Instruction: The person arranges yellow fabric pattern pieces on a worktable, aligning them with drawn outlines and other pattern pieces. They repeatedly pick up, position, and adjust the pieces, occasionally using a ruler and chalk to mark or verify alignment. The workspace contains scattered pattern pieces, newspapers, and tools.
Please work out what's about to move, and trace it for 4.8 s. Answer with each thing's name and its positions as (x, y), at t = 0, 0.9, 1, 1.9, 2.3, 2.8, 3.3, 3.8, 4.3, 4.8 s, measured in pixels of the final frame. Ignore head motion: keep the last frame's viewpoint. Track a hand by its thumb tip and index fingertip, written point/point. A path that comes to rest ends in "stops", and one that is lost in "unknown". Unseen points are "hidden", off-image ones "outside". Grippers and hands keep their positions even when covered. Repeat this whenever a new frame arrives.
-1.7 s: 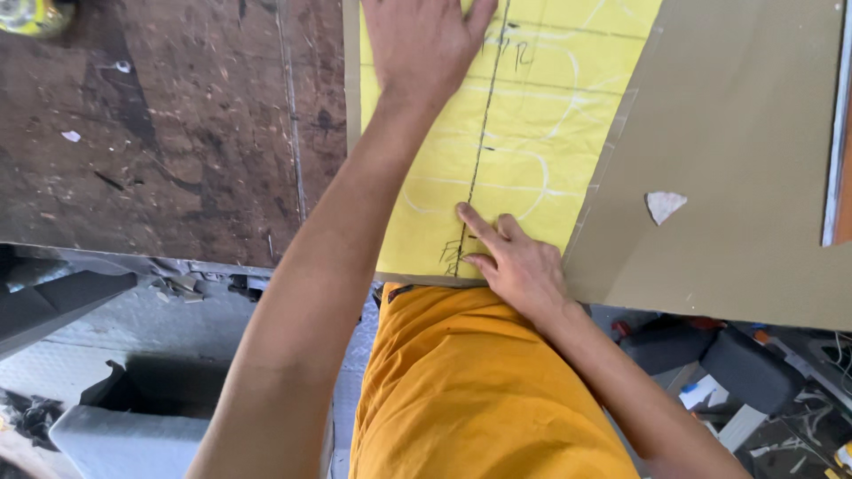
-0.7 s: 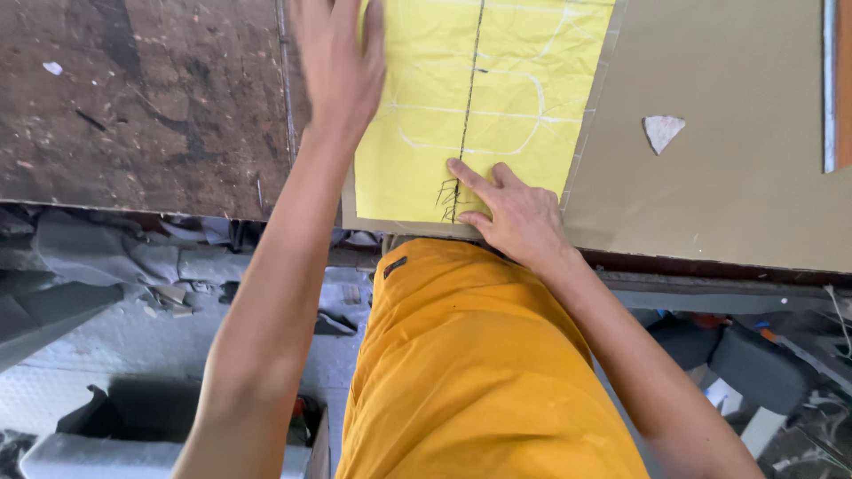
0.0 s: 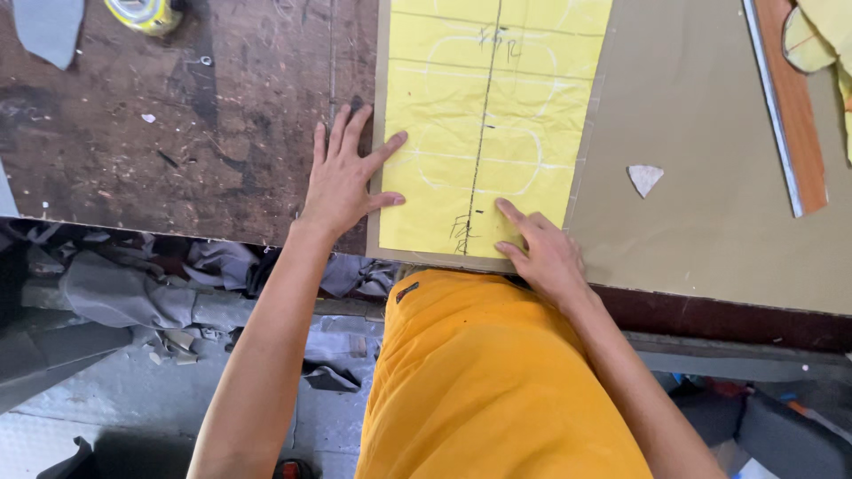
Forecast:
left hand: (401, 202)/(403, 133) (395, 199)/(391, 124) (395, 199)/(389, 121) (392, 199)/(382, 118) (391, 198)/(382, 117) (390, 198)/(380, 118) (378, 206)/(379, 119) (416, 185)/(400, 109) (512, 10)/outside outside
right hand: (500, 243)/(503, 196) (562, 201)/(578, 171) (560, 201)/(577, 171) (555, 202)/(566, 174) (555, 202)/(567, 175) (558, 193)/(574, 157) (555, 194)/(565, 146) stops

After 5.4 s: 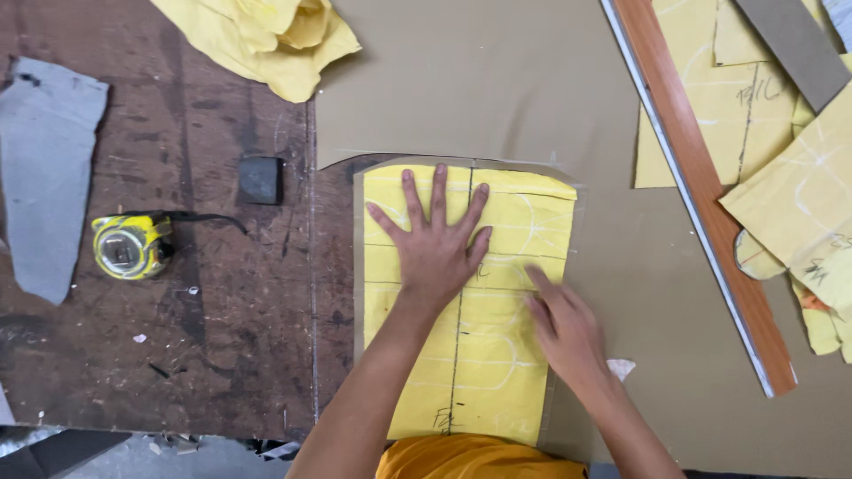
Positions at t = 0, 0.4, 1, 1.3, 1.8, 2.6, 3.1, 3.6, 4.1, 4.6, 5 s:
left hand: (488, 231)/(482, 187) (486, 229)/(480, 185) (482, 228)/(476, 186) (479, 226)/(473, 184) (484, 226)/(478, 179) (509, 234)/(505, 186) (703, 271)/(710, 234) (715, 237)/(712, 209) (734, 234)/(732, 205) (754, 255)/(741, 222) (750, 257)/(745, 221)
right hand: (527, 302)/(532, 266) (503, 216)/(513, 176) (531, 221)/(547, 182) (544, 219)/(561, 182) (580, 240)/(591, 207) (663, 401)/(656, 383) outside outside outside outside outside

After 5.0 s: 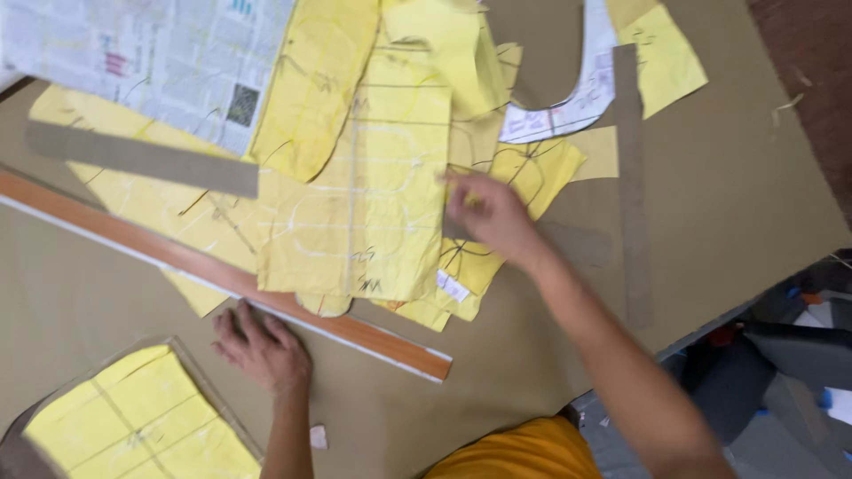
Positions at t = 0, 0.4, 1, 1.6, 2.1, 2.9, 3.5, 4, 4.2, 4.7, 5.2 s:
large two-tone yellow pattern sheet: (362, 184) (362, 184) (362, 184) (362, 184) (362, 184) (271, 98) (457, 97) (483, 211) (470, 231) (424, 260) (345, 359)
newspaper pattern with yellow edge: (193, 67) (193, 67) (193, 67) (193, 67) (193, 67) (139, 40) (178, 105) (178, 105) (178, 105) (162, 81) (199, 159)
yellow pattern sheet with black curved lines: (516, 193) (516, 193) (479, 188) (493, 187) (504, 190) (361, 91) stops
long gray-brown strip: (249, 181) (249, 181) (249, 181) (249, 181) (249, 181) (379, 194) (319, 206) outside stops
left hand: (272, 316)/(242, 299) (270, 310)/(240, 294) (268, 308)/(237, 295) (259, 310)/(227, 294) (450, 278)/(395, 229) (244, 167)/(239, 152) (504, 209)/(515, 156) (338, 288)/(324, 261) (266, 277)/(220, 236) (208, 186)/(206, 138) (171, 274)/(175, 244)
right hand: (455, 201)/(451, 176) (561, 191)/(586, 153) (515, 185)/(523, 158) (530, 173)/(548, 145) (562, 137)/(573, 113) (500, 238)/(510, 199) (549, 196)/(554, 185) (577, 169)/(584, 158) (557, 178)/(564, 167) (522, 213)/(515, 217) (423, 214)/(420, 203)

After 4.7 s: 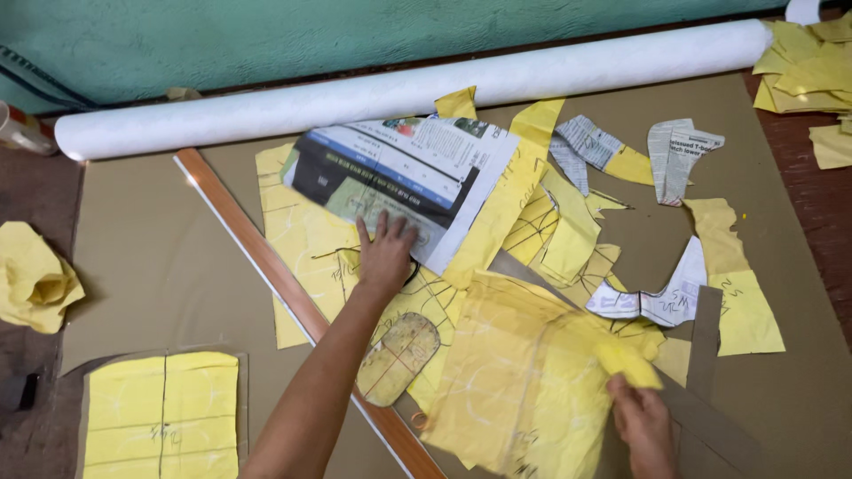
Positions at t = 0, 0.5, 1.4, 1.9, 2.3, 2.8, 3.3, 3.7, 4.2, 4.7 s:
narrow yellow pattern strip: (457, 104) (457, 104) (505, 47) (533, 69) (517, 220) (502, 267) (483, 276) (494, 267) (479, 296) (478, 301)
large two-tone yellow pattern sheet: (539, 373) (483, 404) (469, 364) stops
newspaper pattern with yellow edge: (419, 186) (407, 235) (395, 224) stops
left hand: (399, 253)/(416, 224) (350, 297)/(365, 279) (355, 337)/(350, 311) (357, 335)/(349, 310) (371, 332)/(359, 309) (383, 338)/(368, 317) (392, 337)/(372, 314) stops
right hand: (625, 382)/(615, 384) (542, 340)/(541, 331) (508, 31)/(512, 31) (556, 13)/(560, 18) (549, 194)/(559, 197) (586, 234)/(588, 239) (501, 262)/(501, 234) (518, 248)/(531, 241) (486, 265)/(495, 256) (514, 270)/(506, 239)

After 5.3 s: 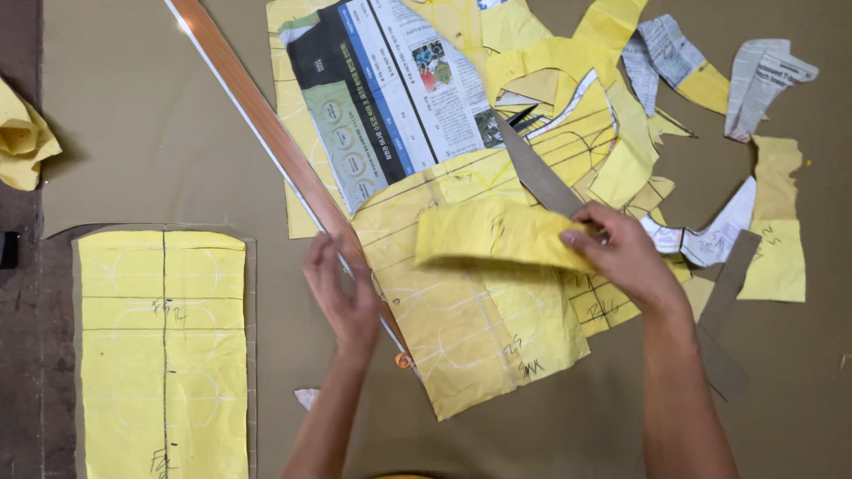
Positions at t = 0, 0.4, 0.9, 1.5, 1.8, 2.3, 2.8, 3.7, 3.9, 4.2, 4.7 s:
narrow yellow pattern strip: (506, 236) (488, 375) (473, 396) (445, 297) (403, 303) (188, 265) (166, 223) (179, 224) (180, 224) (178, 226) (167, 223)
left hand: (365, 263)/(351, 239) (470, 409)/(481, 346) (391, 425)/(388, 413) (344, 332)/(347, 331) (282, 327)/(286, 324) (66, 270)/(66, 268) (28, 218)/(25, 209) (61, 230)/(61, 203) (74, 235)/(72, 204) (80, 239)/(77, 204) (85, 229)/(79, 197)
right hand: (562, 239)/(571, 230) (556, 346)/(562, 333) (563, 379)/(568, 368) (542, 271)/(544, 266) (495, 298)/(497, 295) (268, 267)/(276, 267) (230, 219)/(235, 220) (244, 222)/(246, 223) (243, 223)/(247, 224) (240, 224)/(246, 222) (219, 240)/(212, 216)

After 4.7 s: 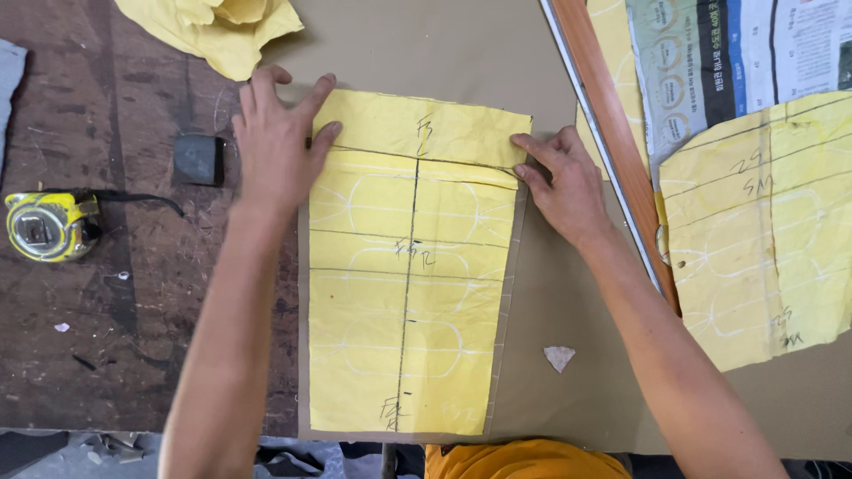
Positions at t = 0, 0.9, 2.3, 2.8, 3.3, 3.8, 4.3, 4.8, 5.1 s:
left hand: (345, 134)/(339, 86) (418, 155)/(417, 124) (440, 155)/(446, 124) (373, 142)/(376, 114) (337, 136)/(324, 87) (339, 130)/(324, 94) (337, 132)/(328, 115) (328, 127)/(332, 85) (328, 125)/(328, 85)
right hand: (519, 170)/(517, 136) (519, 178)/(518, 150) (520, 194)/(519, 179) (517, 196)/(517, 180) (516, 190)/(517, 178) (517, 152)/(530, 114) (522, 134)/(534, 129) stops

